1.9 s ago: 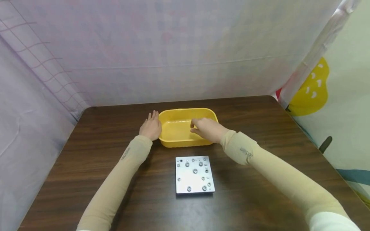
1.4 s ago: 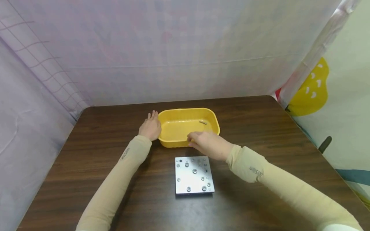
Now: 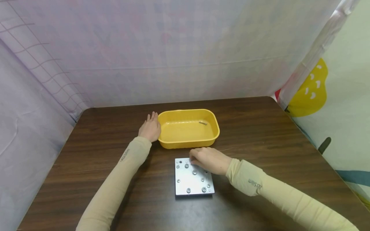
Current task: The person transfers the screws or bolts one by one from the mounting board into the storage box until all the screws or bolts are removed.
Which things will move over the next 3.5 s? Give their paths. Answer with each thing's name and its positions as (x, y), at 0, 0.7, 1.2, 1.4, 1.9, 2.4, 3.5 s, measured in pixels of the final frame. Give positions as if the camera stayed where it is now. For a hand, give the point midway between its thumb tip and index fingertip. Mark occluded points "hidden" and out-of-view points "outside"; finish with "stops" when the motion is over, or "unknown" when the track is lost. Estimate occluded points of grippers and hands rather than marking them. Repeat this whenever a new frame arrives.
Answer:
small silver screw: (192, 160) (192, 160) (192, 160) (192, 160) (190, 156) (189, 143) (190, 122)
right hand: (197, 161) (197, 160) (196, 160) (196, 159) (196, 155) (194, 141) (195, 119)

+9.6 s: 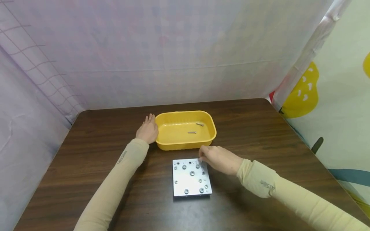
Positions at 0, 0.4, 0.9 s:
small silver screw: (201, 159) (196, 148) (193, 135)
right hand: (205, 157) (201, 146) (198, 132)

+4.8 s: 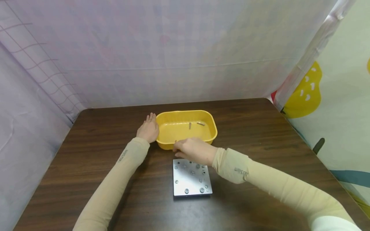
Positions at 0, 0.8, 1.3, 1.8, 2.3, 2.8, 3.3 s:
small silver screw: (176, 167) (175, 166) (175, 166) (176, 166) (176, 163) (178, 150) (186, 128)
right hand: (180, 153) (180, 166) (180, 166) (179, 165) (182, 160) (183, 147) (191, 125)

